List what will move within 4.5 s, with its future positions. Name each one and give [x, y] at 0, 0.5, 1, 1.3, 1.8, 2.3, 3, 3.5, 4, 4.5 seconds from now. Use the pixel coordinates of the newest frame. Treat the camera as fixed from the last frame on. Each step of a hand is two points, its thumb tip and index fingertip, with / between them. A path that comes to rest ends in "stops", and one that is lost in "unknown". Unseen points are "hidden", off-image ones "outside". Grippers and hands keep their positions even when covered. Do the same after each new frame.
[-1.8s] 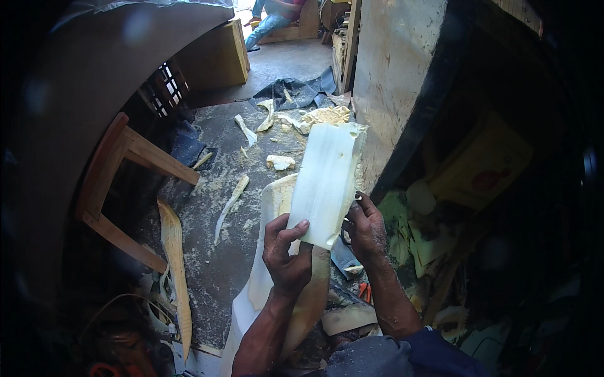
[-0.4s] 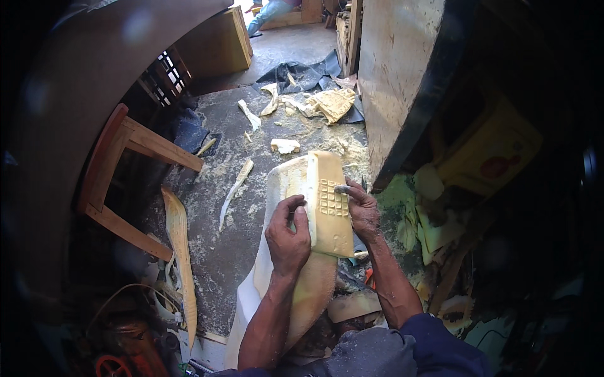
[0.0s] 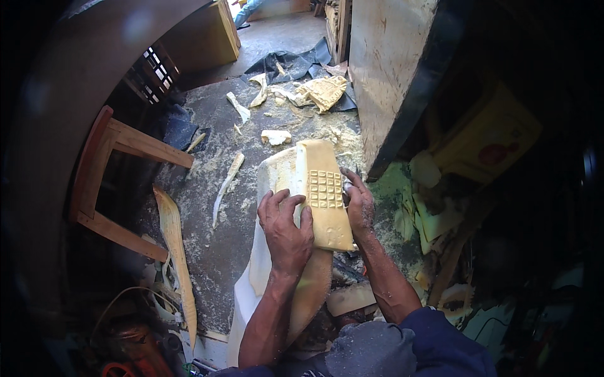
rectangular foam slab with grid pattern: [324, 194] [322, 194] [323, 199] [324, 199] [331, 198] [332, 200] [339, 203] [340, 201] [333, 189] [335, 175]
large foam motorcycle seat: [283, 259] [283, 259] [283, 259] [283, 259] [279, 270] [282, 272] [283, 272] [284, 262] [267, 262] [260, 254]
left hand: [307, 211]/[300, 198] [308, 212]/[295, 194] [292, 208]/[273, 190] [300, 209]/[290, 185] [316, 223]/[315, 197] [308, 216]/[306, 191] [312, 219]/[311, 192] [342, 241]/[327, 202] [314, 320]/[320, 298] [212, 309]/[211, 300]
right hand: [346, 183]/[341, 171] [327, 183]/[328, 172] [329, 190]/[331, 177] [330, 189]/[333, 177] [338, 187]/[344, 174] [325, 182]/[332, 161] [329, 191]/[328, 163] [321, 180]/[333, 152] [317, 171]/[327, 144] [325, 165]/[325, 149]

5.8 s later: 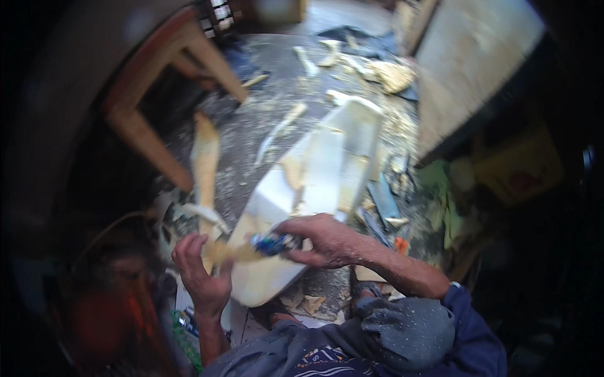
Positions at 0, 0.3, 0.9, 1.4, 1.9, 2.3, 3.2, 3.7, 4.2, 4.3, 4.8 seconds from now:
plastic glue bottle with blue label: [253, 248] [275, 239] [258, 224] [244, 219] [272, 237] [254, 220] [229, 212] [205, 209] [231, 241] [232, 242] [268, 249]
black-handled scissors: hidden [405, 178] [410, 176] [317, 256] [295, 270] [305, 269] [402, 252] [432, 243] stops
left hand: [235, 258]/[213, 240] [281, 263]/[271, 253] [256, 247]/[267, 246] [242, 244]/[256, 242] [263, 261]/[269, 268] [257, 271]/[265, 272] [227, 204]/[214, 212] [218, 218]/[199, 208] [245, 253]/[225, 235] [245, 254]/[224, 236] [270, 263]/[258, 241]
right hand: [284, 254]/[275, 232] [343, 219]/[344, 187] [403, 191]/[410, 189] [332, 280]/[335, 251] [301, 287]/[312, 266] [315, 287]/[326, 271] [404, 237]/[407, 223] [372, 226]/[372, 215] [353, 231]/[351, 221] [364, 229]/[362, 220] [362, 234]/[360, 225]

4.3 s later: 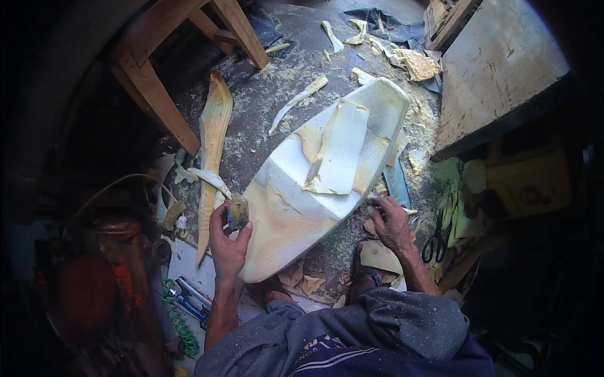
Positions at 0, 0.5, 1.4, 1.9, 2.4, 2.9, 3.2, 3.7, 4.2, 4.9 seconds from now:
rectangular foam slab with grid pattern: [339, 148] [339, 148] [339, 148] [343, 150] [349, 162] [301, 162] [309, 166] [462, 223] stops
plastic glue bottle with blue label: [237, 211] [274, 223] [282, 228] stops
long tapered foam strip: [211, 156] [211, 156] [211, 156] [211, 156] [211, 156] [211, 156] [211, 156] [213, 141] [204, 144] [387, 135]
small curved white foam scrap: [211, 180] [211, 180] [211, 180] [211, 180] [211, 180] [211, 180] [211, 180] [213, 179] [221, 117] hidden
left hand: [250, 225]/[229, 203] [275, 238]/[265, 212] [279, 238]/[271, 208] [338, 152]/[324, 142] [336, 172]/[331, 162] [280, 171]/[288, 170] [299, 182]/[302, 178] [222, 187]/[203, 183] [211, 138]/[208, 126] [337, 189]/[335, 170]
right hand: [375, 213]/[375, 204] [373, 218]/[371, 209] [404, 214]/[405, 207] [398, 211]/[399, 202] [387, 173]/[392, 149] [389, 175]/[379, 153] [369, 202]/[364, 182] [433, 230]/[430, 226] [390, 210]/[388, 201] [398, 140]/[407, 103]

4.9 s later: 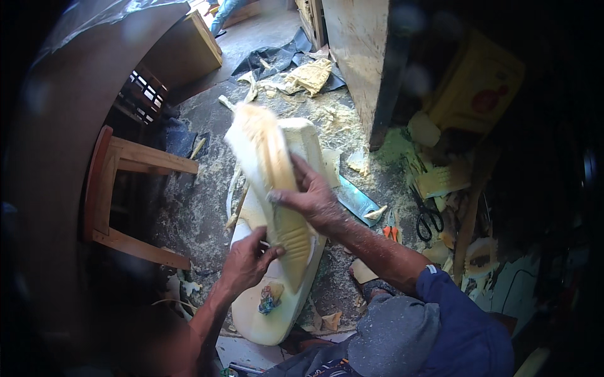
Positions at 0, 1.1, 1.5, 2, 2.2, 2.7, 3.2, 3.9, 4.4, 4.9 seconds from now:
long tapered foam strip: [274, 193] [206, 160] [190, 206] [202, 209] stops
long ribbed foam strip: hidden [478, 187] [413, 204] [347, 203] [313, 199] [305, 230] [357, 233] [341, 201] [286, 227] [287, 235]
left hand: [279, 250]/[272, 234] [193, 204]/[189, 198] [193, 231]/[186, 226] [350, 235]/[335, 208] [320, 222]/[321, 217] [298, 263]/[299, 254] [338, 300]/[326, 283] [333, 274]/[321, 252] [287, 258]/[289, 259] [290, 259]/[280, 267]
right hand: [280, 193]/[282, 146] [455, 226]/[466, 211] [413, 257]/[427, 232] [357, 220]/[362, 186] [332, 196]/[329, 184] [311, 187]/[307, 194] [352, 182]/[356, 158] [330, 178]/[333, 157] [290, 197]/[295, 178] [295, 154]/[295, 131]

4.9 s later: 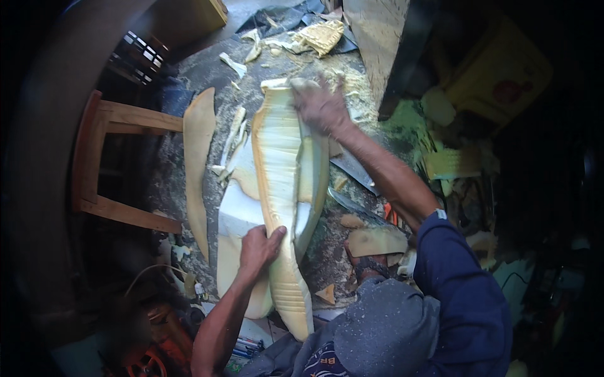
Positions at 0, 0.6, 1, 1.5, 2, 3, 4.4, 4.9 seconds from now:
plastic glue bottle with blue label: hidden [254, 266] [202, 268] [236, 255] [235, 255] [248, 232] [226, 251] [216, 244]
black-handled scissors: [430, 196] [430, 196] [430, 196] [430, 196] [430, 196] [430, 196] [432, 188] [396, 208]
small yellow foam sliver: [384, 183] [384, 183] [379, 170] [285, 209] hidden hidden [334, 218] [334, 218]
left hand: [283, 228]/[272, 236] [253, 284]/[241, 269] [222, 283]/[208, 265] [238, 267]/[226, 247] [240, 270]/[224, 251] [263, 256]/[236, 239] [233, 273]/[214, 258] [213, 262]/[208, 243]
right hand: [296, 115]/[298, 90] [408, 206]/[407, 197] [377, 176]/[380, 164] [294, 219]/[279, 201] [319, 238]/[314, 230] [269, 222]/[272, 214] [428, 207]/[437, 189] [389, 226]/[395, 206]

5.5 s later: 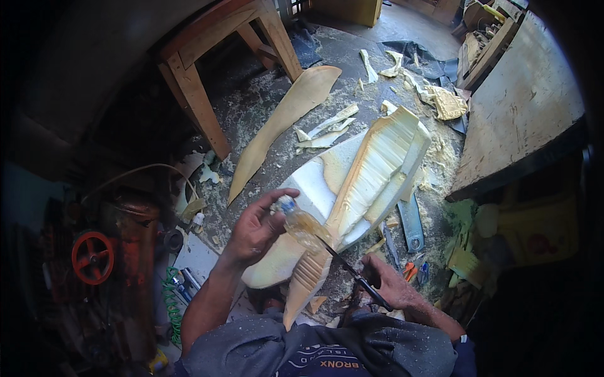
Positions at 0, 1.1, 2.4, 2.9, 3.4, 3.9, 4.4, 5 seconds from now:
plastic glue bottle with blue label: [304, 224] [292, 220] [295, 221] [301, 223] [296, 201] [320, 204] [330, 211] [316, 188]
black-handled scissors: [357, 276] [354, 273] [339, 265] [344, 252] [360, 257] [422, 275] hidden hidden
left hand: [281, 216]/[294, 192] [285, 219]/[285, 186] [276, 210]/[281, 195] [286, 207]/[290, 203] [280, 205]/[276, 191] [301, 218]/[296, 195] [319, 228]/[310, 207] [314, 206]/[299, 191]
right hand: [350, 294]/[359, 266] [350, 292]/[355, 275] [349, 289]/[360, 264] [350, 276]/[361, 252] [369, 280]/[381, 264] [412, 264]/[423, 248] [350, 213]/[357, 203] [335, 234]/[335, 223]

